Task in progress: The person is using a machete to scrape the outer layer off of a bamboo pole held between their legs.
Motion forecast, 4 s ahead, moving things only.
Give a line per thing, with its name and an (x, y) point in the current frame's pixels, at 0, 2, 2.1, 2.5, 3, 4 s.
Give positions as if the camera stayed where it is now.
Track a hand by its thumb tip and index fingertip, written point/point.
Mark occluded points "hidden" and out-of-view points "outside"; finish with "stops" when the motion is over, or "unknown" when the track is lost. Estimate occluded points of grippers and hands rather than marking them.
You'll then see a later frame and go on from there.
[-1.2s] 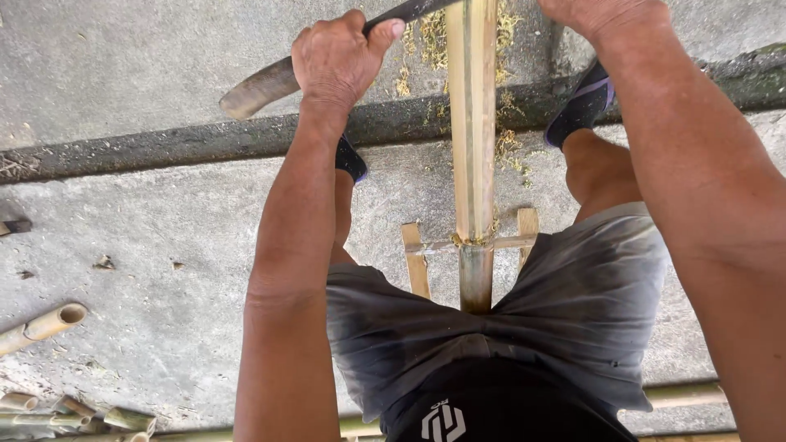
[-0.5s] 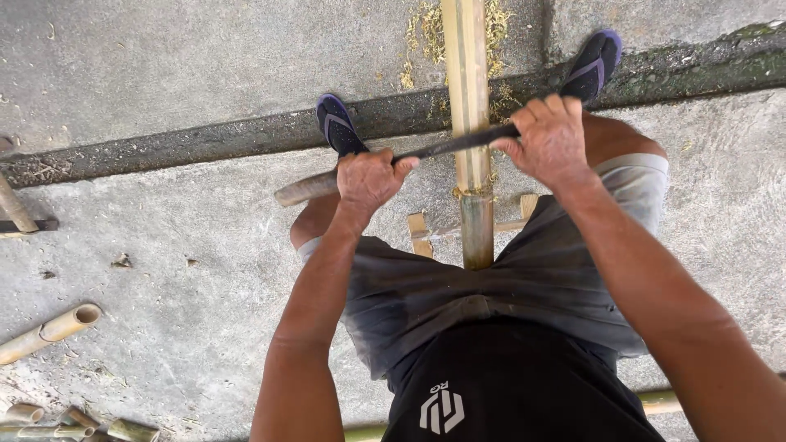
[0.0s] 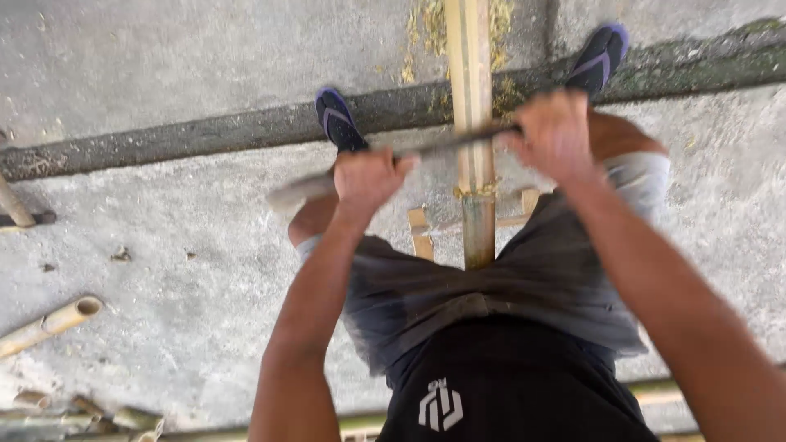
machete with dark blade and wooden handle: (413, 152) outside (413, 9) (412, 41) (416, 105) (416, 166)
left hand: (420, 156)/(388, 168) (414, 4)/(383, 24) (416, 13)/(385, 36) (414, 48)/(383, 65) (416, 117)/(387, 126) (420, 187)/(385, 182)

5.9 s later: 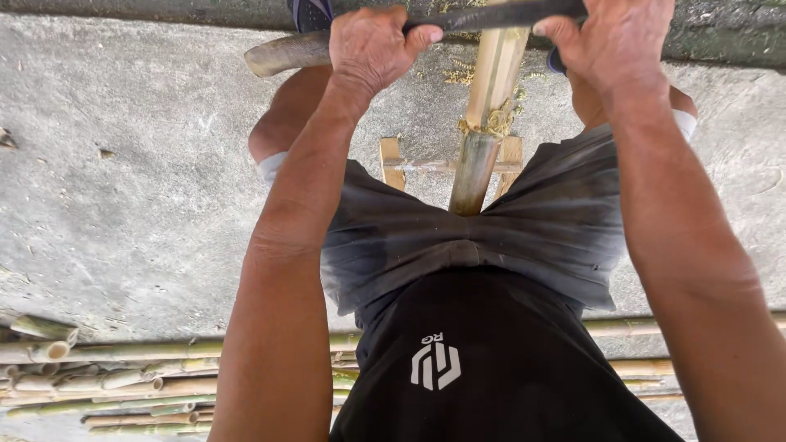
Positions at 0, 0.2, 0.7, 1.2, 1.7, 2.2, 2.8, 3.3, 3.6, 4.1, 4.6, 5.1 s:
machete with dark blade and wooden handle: (430, 23) (434, 29) (435, 13) (429, 57) (436, 54) (424, 46) (452, 62) outside (433, 84) (450, 38) (446, 67) (469, 63)
left hand: (442, 35)/(396, 36) (446, 36)/(401, 40) (446, 40)/(403, 41) (439, 64)/(397, 67) (435, 70)/(397, 71) (428, 72)/(389, 69) (457, 74)/(416, 85) outside (445, 86)/(402, 90) (445, 64)/(408, 71) (458, 82)/(416, 88) (470, 77)/(431, 84)
right hand: (544, 30)/outside (543, 44)/(579, 22) (549, 34)/(589, 24) (526, 71)/(564, 67) (522, 61)/(574, 52) (523, 56)/(556, 38) (552, 59)/(584, 39) outside (527, 97)/(550, 68) (688, 47)/(711, 32) (737, 38)/(725, 24) (745, 36)/(727, 17)

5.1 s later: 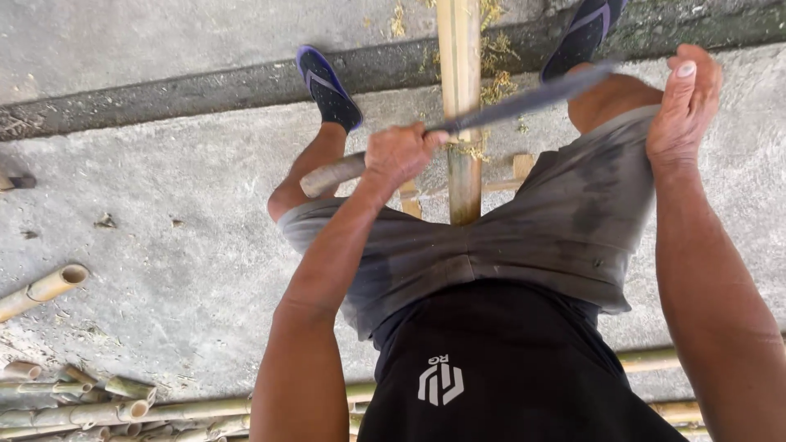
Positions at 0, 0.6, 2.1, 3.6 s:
machete with dark blade and wooden handle: (448, 126) (431, 102) outside outside
left hand: (449, 140)/(420, 146) (439, 122)/(414, 136) outside outside
right hand: (691, 76)/(680, 54) (689, 73)/(681, 50) outside outside

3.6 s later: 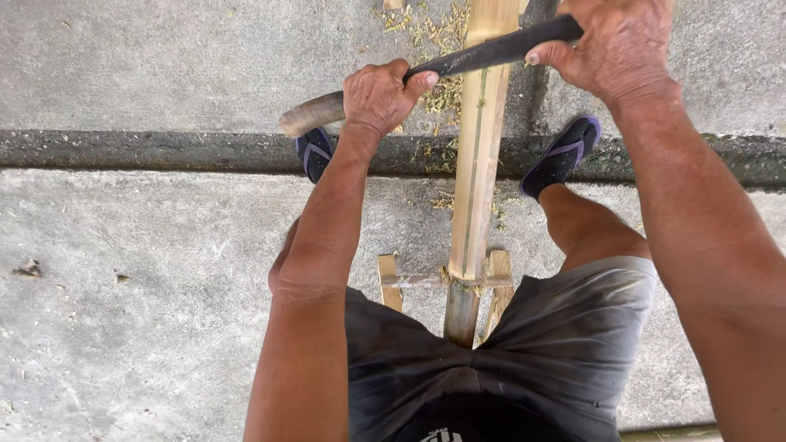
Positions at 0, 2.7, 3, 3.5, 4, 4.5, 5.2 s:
machete with dark blade and wooden handle: (432, 69) (432, 74) (426, 170) (416, 235) (422, 120) (429, 77) (432, 94)
left hand: (437, 78)/(406, 91) (436, 90)/(396, 101) (426, 178)/(390, 183) (417, 240)/(388, 234) (420, 126)/(394, 139) (430, 85)/(400, 101) (425, 96)/(403, 112)
right hand: (541, 71)/(567, 41) (527, 67)/(561, 60) (513, 174)/(549, 153) (488, 251)/(521, 228) (502, 109)/(540, 86) (513, 71)/(543, 54) (529, 84)/(554, 67)

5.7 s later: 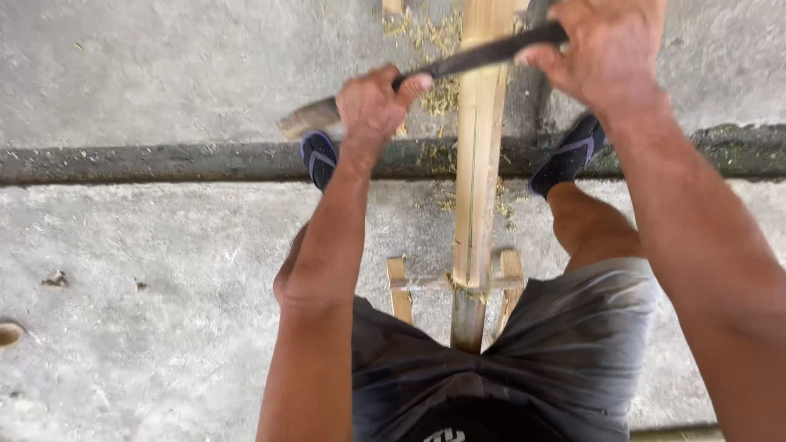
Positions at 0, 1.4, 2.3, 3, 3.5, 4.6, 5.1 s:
machete with dark blade and wooden handle: (430, 71) (429, 235) (449, 99) (443, 238) (439, 66) (423, 210) (429, 74)
left hand: (426, 85)/(397, 103) (434, 241)/(401, 241) (449, 113)/(417, 124) (445, 240)/(413, 243) (442, 82)/(404, 95) (424, 213)/(390, 217) (424, 93)/(394, 106)
right hand: (534, 61)/(561, 33) (499, 247)/(534, 223) (553, 90)/(589, 67) (522, 239)/(560, 214) unknown

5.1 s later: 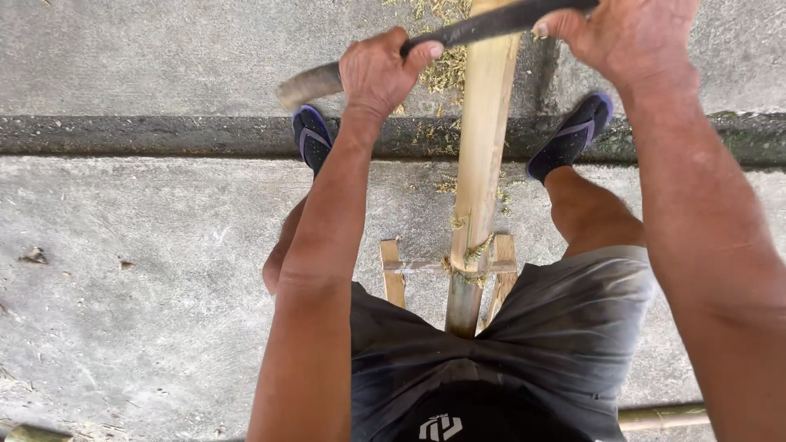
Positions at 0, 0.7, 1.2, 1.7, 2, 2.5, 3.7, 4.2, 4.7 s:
machete with dark blade and wooden handle: (440, 39) (440, 78) (439, 232) (453, 122) (444, 183) (435, 232) (436, 244) (440, 212) (422, 204)
left hand: (435, 59)/(402, 74) (435, 96)/(412, 110) (431, 233)/(413, 237) (461, 134)/(420, 136) (452, 194)/(413, 192) (445, 242)/(413, 236) (442, 247)/(409, 245) (446, 222)/(413, 222) (421, 215)/(393, 218)
right hand: (551, 34)/(586, 14) (532, 74)/(564, 35) (499, 235)/(525, 209) (559, 130)/(592, 106) (529, 191)/(568, 169) (514, 244)/(547, 225) (511, 249)/(548, 232) (517, 218)/(556, 198) (487, 206)/(520, 187)

